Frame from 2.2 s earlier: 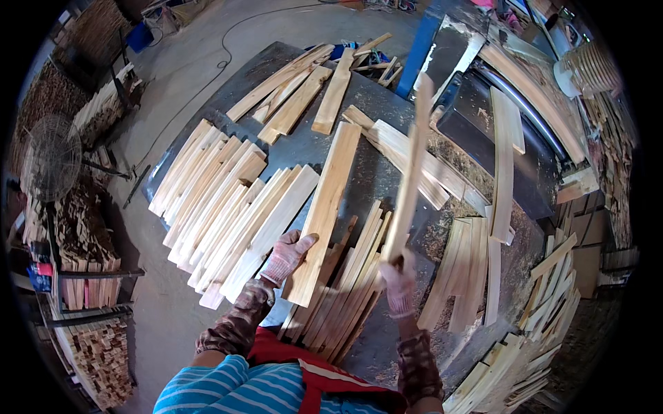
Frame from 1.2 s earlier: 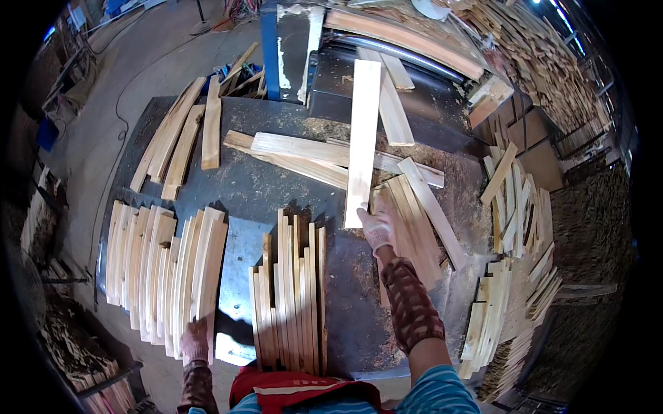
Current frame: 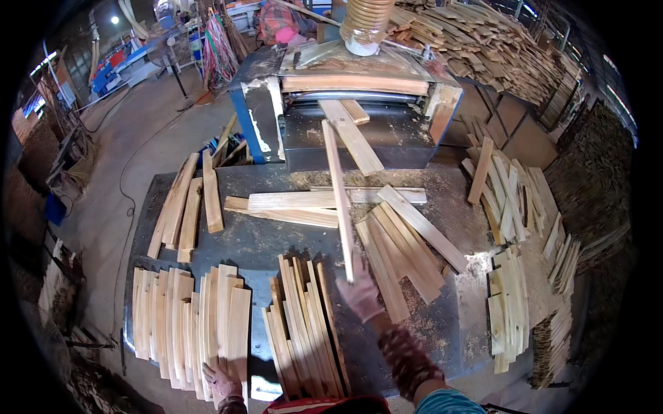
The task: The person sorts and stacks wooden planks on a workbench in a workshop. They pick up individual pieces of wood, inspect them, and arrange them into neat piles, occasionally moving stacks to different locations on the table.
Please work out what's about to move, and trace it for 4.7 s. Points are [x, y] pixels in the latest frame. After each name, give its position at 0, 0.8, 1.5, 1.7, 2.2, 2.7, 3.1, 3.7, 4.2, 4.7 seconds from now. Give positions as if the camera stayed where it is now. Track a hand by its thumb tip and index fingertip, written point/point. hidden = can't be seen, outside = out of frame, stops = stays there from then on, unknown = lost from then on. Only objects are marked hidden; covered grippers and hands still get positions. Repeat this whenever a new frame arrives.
pale wooden plank: [238, 333] [230, 318] hidden hidden hidden hidden hidden hidden hidden hidden
pale wooden plank: [339, 199] [246, 330] stops
bark-edged wooden plank: [352, 137] [345, 147] [252, 284] [232, 283] [230, 279] [236, 309] [280, 237] [294, 63] stops
tan wooden plank: [355, 111] [355, 111] [355, 111] [355, 111] [350, 149] [372, 277] [370, 286] stops
left hand: [236, 368]/[220, 357] [247, 360]/[233, 349] [270, 281]/[285, 282] [252, 280]/[265, 266] [255, 280]/[262, 272] [253, 308]/[265, 302] [282, 246]/[305, 241] [271, 322]/[280, 323] [277, 162]/[274, 158] [293, 138]/[288, 133]
right hand: [340, 277]/[356, 251] [358, 199]/[373, 176] [308, 324]/[309, 302] [327, 274]/[332, 252] [363, 209]/[380, 181] [366, 340]/[379, 323] [312, 316]/[307, 323] [265, 190]/[268, 172] [327, 311]/[325, 306] [356, 313]/[354, 309]

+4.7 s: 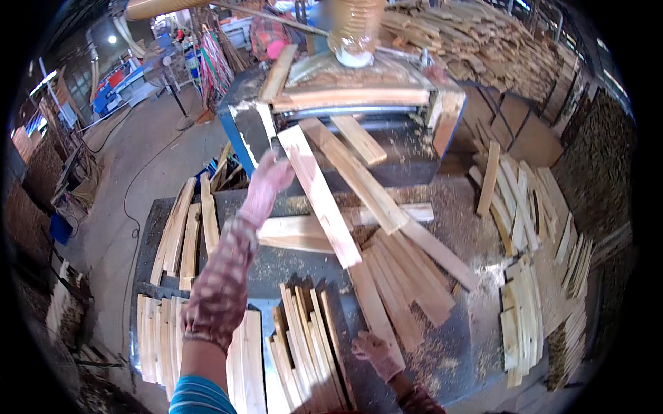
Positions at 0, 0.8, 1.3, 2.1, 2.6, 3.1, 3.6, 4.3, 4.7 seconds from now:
pinkish wooden plank: [319, 197] [308, 187] [294, 260] [251, 361] [257, 370] stops
tan wooden plank: [354, 174] [354, 174] [354, 174] [322, 240] [264, 336] [193, 228] [193, 228] hidden hidden
pale knotted wooden plank: [358, 139] [358, 139] [358, 139] [358, 139] [358, 139] [358, 139] [358, 139] [308, 201] [290, 244]
tan wooden plank: hidden [346, 134] [346, 134] [346, 134] [346, 134] [349, 171] [274, 286] [183, 217] [183, 217]
knotted wooden plank: hidden hidden hidden [362, 149] [362, 149] [362, 149] [362, 149] [329, 195] [353, 233]
left hand: [278, 164]/[274, 157] [288, 374]/[275, 363] [325, 298]/[311, 278] [250, 396]/[234, 390] [240, 310]/[243, 306] [242, 246]/[250, 252] [273, 282]/[276, 279] [328, 220]/[330, 220] [280, 242]/[287, 239]
right hand: [360, 340]/[358, 334] [329, 264]/[346, 240] [328, 335]/[322, 317] [352, 279]/[349, 279] [340, 349]/[334, 339] [366, 233]/[384, 219] [342, 321]/[357, 299] [354, 268]/[374, 232] [369, 305]/[389, 272]

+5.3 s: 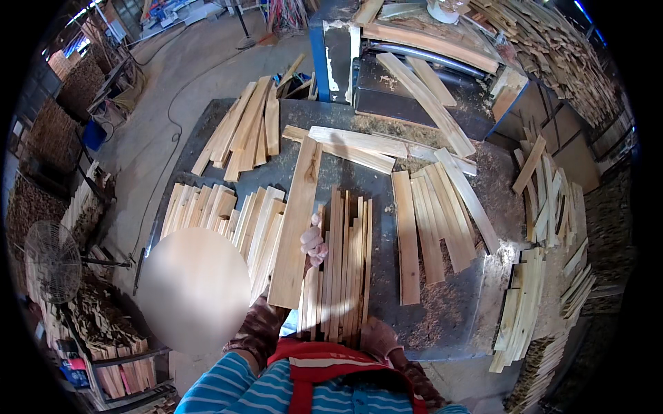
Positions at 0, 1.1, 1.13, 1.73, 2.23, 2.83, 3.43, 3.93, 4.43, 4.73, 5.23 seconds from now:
pale knotted wooden plank: [295, 223] [250, 121] [242, 124] [242, 124] [242, 124] [242, 124] [242, 124] [242, 124] [242, 124] hidden hidden
cracked wooden plank: [427, 101] [396, 122] [387, 123] [384, 138] [307, 183] [299, 217] [310, 222] [317, 219] [310, 203] [282, 170] [272, 130]
wide tan wooden plank: [432, 81] [432, 81] [432, 81] [432, 81] [397, 132] [405, 239] [404, 229] [402, 232] [399, 232] [400, 231] [392, 236]
left hand: [295, 233]/[309, 229] [238, 121]/[233, 113] [236, 121]/[230, 112] [387, 144]/[393, 148] [304, 194]/[330, 194] [285, 240]/[309, 240] [302, 233]/[307, 232] [313, 230]/[318, 235] [310, 233]/[315, 231] [270, 191]/[277, 190] [306, 241]/[298, 234]
right hand: [362, 330]/[365, 327] [408, 183]/[425, 175] [398, 186]/[419, 176] [447, 176]/[424, 171] [434, 183]/[427, 177] [407, 294]/[395, 294] [413, 288]/[406, 292] [404, 290]/[404, 293] [401, 291]/[401, 295] [408, 291]/[404, 294] [390, 292]/[385, 291]

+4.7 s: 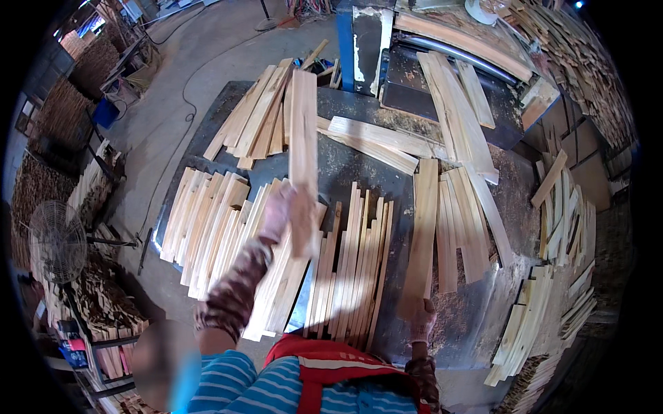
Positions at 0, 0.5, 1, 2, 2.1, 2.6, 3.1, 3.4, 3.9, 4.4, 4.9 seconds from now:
cracked wooden plank: [304, 160] [295, 117] stops
wide tan wooden plank: [422, 238] [412, 241] [404, 250] [447, 284] [452, 290] [427, 255] [380, 222] [356, 218] [358, 236] [314, 250] [323, 228]
pale knotted wooden plank: [476, 93] [476, 93] [476, 93] [476, 93] [476, 93] [476, 93] [476, 129] [465, 186] [394, 284] [394, 284] hidden
bark-edged wooden plank: hidden hidden hidden [448, 105] [448, 105] [448, 105] [448, 105] [448, 105] [448, 105] [443, 98] [409, 247]
left hand: [291, 185]/[298, 184] [324, 238]/[315, 229] [335, 283]/[320, 278] [271, 248]/[279, 260] [272, 246]/[280, 258] [365, 268]/[361, 253] [341, 256]/[374, 252] [328, 236]/[370, 235] [354, 249]/[350, 241] [308, 285]/[305, 276] [318, 276]/[310, 265]
right hand: [420, 298]/[416, 301] [402, 296]/[396, 295] [391, 292]/[388, 290] [441, 347]/[436, 335] [447, 356]/[440, 348] [385, 329]/[390, 320] [480, 191]/[506, 167] [449, 258]/[449, 246] [389, 319]/[397, 311] [430, 148]/[460, 128] [396, 328]/[409, 310]

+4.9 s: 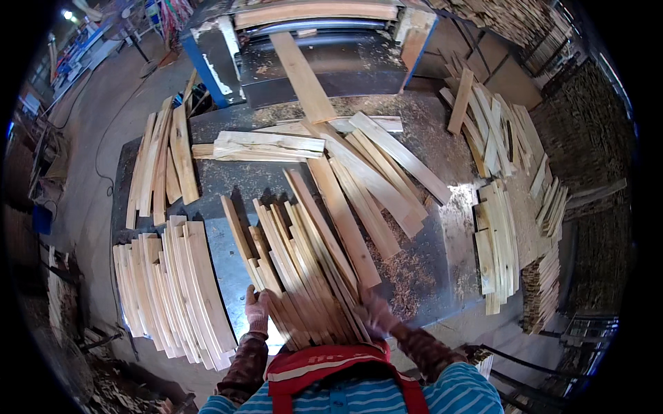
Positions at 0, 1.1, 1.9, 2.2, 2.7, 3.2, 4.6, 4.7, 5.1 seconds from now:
tan wooden plank: [344, 219] [289, 240] [240, 256] hidden hidden hidden hidden hidden hidden
bark-edged wooden plank: [323, 233] [346, 267] [346, 267] [346, 267] [346, 267] [346, 267] [335, 267] [343, 266] hidden
light wooden plank: [373, 181] [373, 181] [324, 226] [267, 241] [254, 234] [182, 188] [141, 164] stops
wide pale wooden plank: [302, 78] [302, 78] [302, 78] [302, 78] [270, 109] [273, 145] [227, 275] [247, 270] [247, 279]
left hand: [265, 293]/[254, 285] [291, 274]/[287, 260] [288, 283]/[279, 263] [296, 277]/[305, 266] [272, 280]/[286, 270] [191, 208]/[190, 205] [253, 310]/[249, 307] [268, 302]/[259, 298] [204, 240]/[186, 232]
right hand: [357, 309]/[361, 287] [374, 206]/[389, 187] [350, 301]/[374, 279] [331, 285]/[334, 264] [293, 168]/[300, 160] [313, 198]/[311, 193] [353, 308]/[356, 306] [359, 306]/[362, 303] [330, 193]/[324, 179]

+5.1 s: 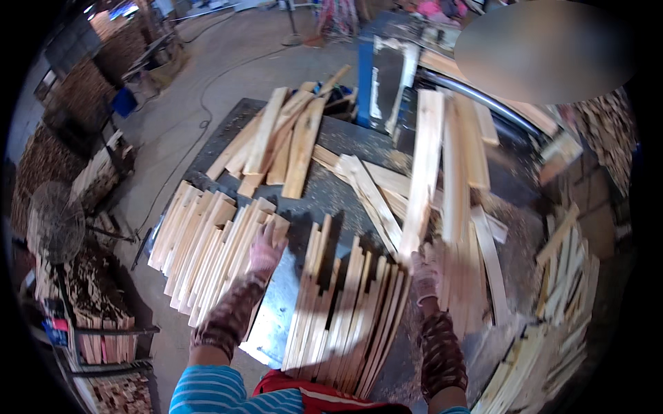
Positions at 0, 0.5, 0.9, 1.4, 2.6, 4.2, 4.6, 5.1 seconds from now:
light wooden plank: [265, 129] [266, 132] [251, 155] [255, 179] [276, 210] hidden hidden hidden
split-edged wooden plank: [423, 176] [426, 170] [381, 195] [384, 194] [379, 192] stops
pinkish wooden plank: [456, 181] [456, 181] [456, 181] [456, 181] [456, 181] [456, 181] [456, 181] [437, 185]
left hand: [286, 242]/[272, 223] [264, 174]/[252, 163] [256, 201]/[268, 197] [259, 254]/[279, 245] [278, 271]/[284, 266] [323, 327]/[324, 321] [313, 318]/[314, 314] [368, 305]/[369, 300]
right hand: [418, 265]/[421, 250] [449, 257]/[451, 252] [428, 279]/[437, 269] [415, 257]/[433, 246] [470, 287]/[461, 282] [550, 331]/[552, 326] [438, 300]/[443, 291] [409, 269]/[428, 262]

